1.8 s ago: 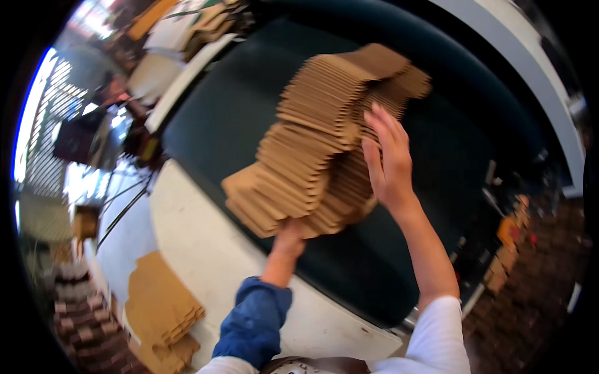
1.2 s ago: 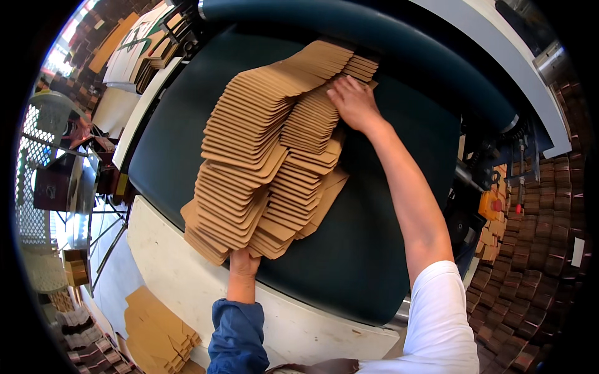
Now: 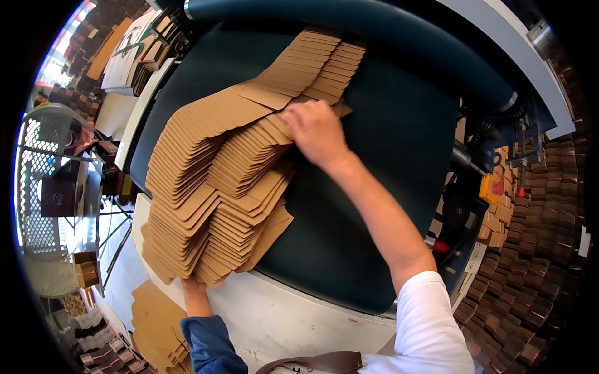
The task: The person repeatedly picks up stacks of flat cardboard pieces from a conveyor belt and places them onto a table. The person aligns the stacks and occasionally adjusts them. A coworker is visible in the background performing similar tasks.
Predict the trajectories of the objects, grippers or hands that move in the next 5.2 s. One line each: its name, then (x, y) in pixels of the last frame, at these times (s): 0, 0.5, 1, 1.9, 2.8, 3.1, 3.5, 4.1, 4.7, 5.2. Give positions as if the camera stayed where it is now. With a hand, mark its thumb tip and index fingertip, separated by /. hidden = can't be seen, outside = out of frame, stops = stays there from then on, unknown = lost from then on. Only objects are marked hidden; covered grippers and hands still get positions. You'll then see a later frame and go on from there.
stack of flat brown cardboard pieces: (220, 187) (212, 158) (208, 183) (277, 368) (280, 366) (275, 364) outside (277, 369) outside (263, 364)
left hand: (178, 266)/(186, 247) (209, 207)/(202, 185) (206, 234)/(202, 213) outside/(245, 361) outside/(242, 353) (242, 373)/(229, 353) outside/(238, 361) (233, 368)/(241, 349) (202, 369)/(217, 355) outside/(205, 365)
right hand: (286, 118)/(291, 113) (298, 98)/(293, 98) (274, 139)/(265, 123) (304, 359)/(306, 352) (319, 368)/(318, 346) (320, 368)/(318, 346) outside/(314, 351) outside/(311, 347) outside/(308, 351) outside/(311, 352)

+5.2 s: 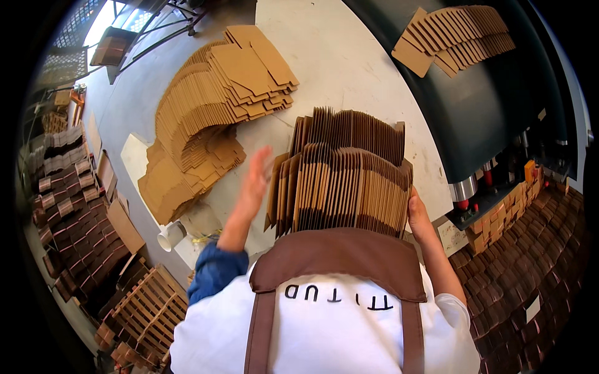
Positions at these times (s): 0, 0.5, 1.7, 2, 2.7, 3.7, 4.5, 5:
stack of flat brown cardboard pieces: (344, 173) (353, 171) (346, 169) (345, 170) (350, 169) (327, 175) (353, 183) (355, 189)
left hand: (261, 175)/(264, 148) (313, 203)/(296, 166) (307, 206)/(289, 169) (301, 203)/(286, 171) (301, 193)/(295, 167) (255, 174)/(267, 153) (353, 178)/(323, 157) (443, 132)/(442, 102)
right hand: (413, 197)/(404, 178) (411, 190)/(404, 173) (406, 190)/(400, 171) (405, 185)/(400, 168) (412, 173)/(404, 159) (360, 177)/(354, 172) (413, 174)/(421, 139) (378, 180)/(399, 140)

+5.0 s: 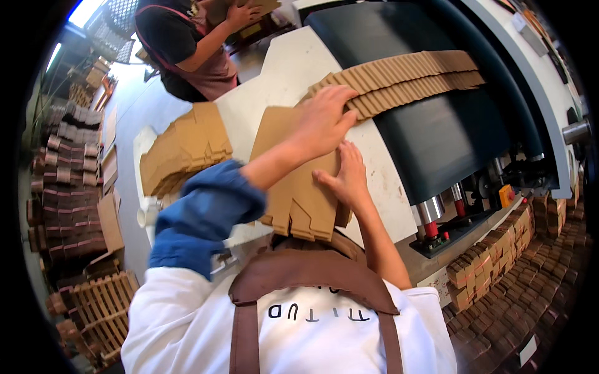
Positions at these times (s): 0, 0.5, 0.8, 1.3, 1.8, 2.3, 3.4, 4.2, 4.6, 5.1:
stack of flat brown cardboard pieces: (298, 182) (287, 155) (288, 173) (287, 177) (302, 180) (280, 183) (270, 183) (230, 107) (219, 111) (222, 108)
left hand: (353, 113)/(352, 93) (365, 103)/(375, 109) (363, 106)/(376, 111) (311, 147)/(307, 133) (282, 163)/(274, 149) (231, 190)/(232, 179) (220, 194)/(229, 182) (185, 108)/(196, 108) (174, 121)/(170, 120) (254, 138)/(258, 138)
right hand: (318, 174)/(337, 143) (306, 190)/(328, 160) (303, 197)/(325, 172) (317, 182)/(335, 152) (346, 186)/(341, 191) (311, 169)/(318, 174) (300, 166)/(301, 169) (245, 73)/(251, 85) (244, 78)/(256, 85) (300, 126)/(302, 131)

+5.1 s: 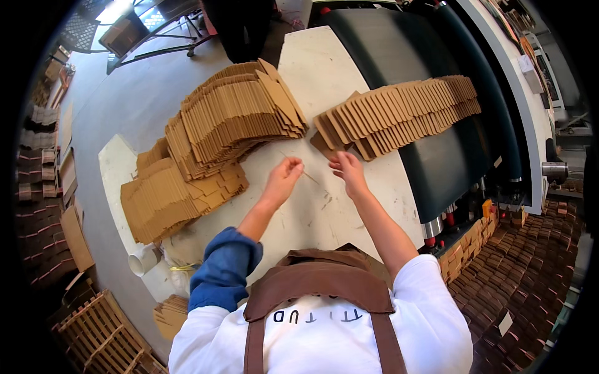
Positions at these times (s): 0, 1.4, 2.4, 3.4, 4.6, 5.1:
stack of flat brown cardboard pieces: (398, 116) (414, 108) (423, 104) (426, 107) (360, 205) (354, 202)
left hand: (301, 165)/(302, 163) (385, 133)/(379, 128) (412, 121)/(406, 117) (431, 124)/(415, 85) (338, 210)/(318, 189) (323, 196)/(330, 199)
right hand: (342, 149)/(338, 152) (425, 115)/(430, 106) (459, 106)/(463, 106) (463, 111)/(448, 105) (411, 218)/(400, 203) (388, 203)/(376, 208)

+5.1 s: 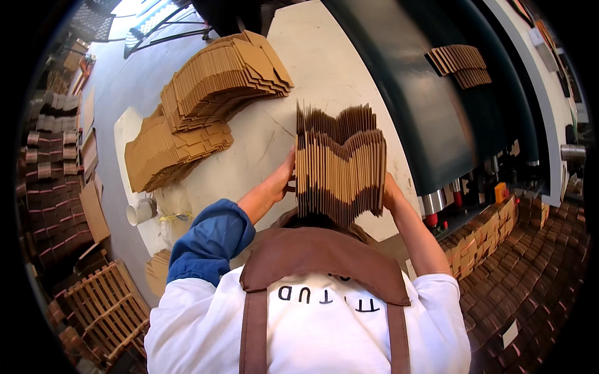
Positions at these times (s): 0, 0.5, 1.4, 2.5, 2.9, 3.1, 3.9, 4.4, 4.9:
stack of flat brown cardboard pieces: (225, 79) (225, 79) (225, 79) (225, 79) (225, 79) (225, 79) (225, 79) (220, 82) (247, 78)
stack of flat brown cardboard pieces: (340, 164) (332, 139) (329, 171) (247, 177) (243, 189) (220, 206) (149, 254) (128, 211) (128, 211)
left hand: (293, 147)/(308, 156) (293, 166)/(289, 134) (280, 168)/(285, 168) (263, 171)/(273, 156) (270, 167)/(276, 153) (255, 182)/(261, 167) (149, 240)/(151, 234) (164, 103)/(157, 98) (185, 72)/(197, 75)
right hand: (373, 163)/(362, 170) (380, 164)/(372, 153) (371, 169)/(363, 168) (354, 167)/(349, 163) (362, 162)/(352, 161) (342, 164)/(338, 162) (224, 214)/(234, 198) (247, 103)/(248, 90) (276, 40)/(278, 48)

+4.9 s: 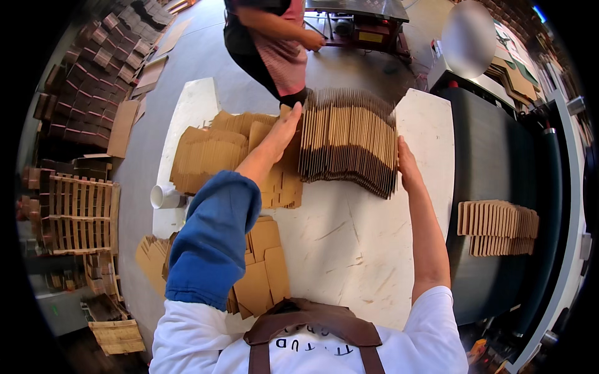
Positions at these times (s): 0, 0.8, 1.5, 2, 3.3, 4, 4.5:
stack of flat brown cardboard pieces: (348, 145) (390, 239) (392, 237) (394, 219) (233, 146) (244, 144) (244, 144)
row of overlapping brown cardboard pieces: (497, 227) (497, 227) (497, 227) (497, 227) (497, 227) (472, 223) (489, 228)
left hand: (299, 106)/(306, 111) (367, 223)/(364, 212) (369, 223)/(364, 208) (359, 196)/(355, 183) (229, 171)/(235, 154) (328, 216)/(331, 201) (437, 223)/(435, 215)
right hand: (403, 137)/(395, 139) (422, 257)/(411, 249) (423, 263)/(413, 255) (418, 250)/(409, 239) (252, 151)/(262, 146) (447, 246)/(436, 242) (495, 252)/(497, 252)

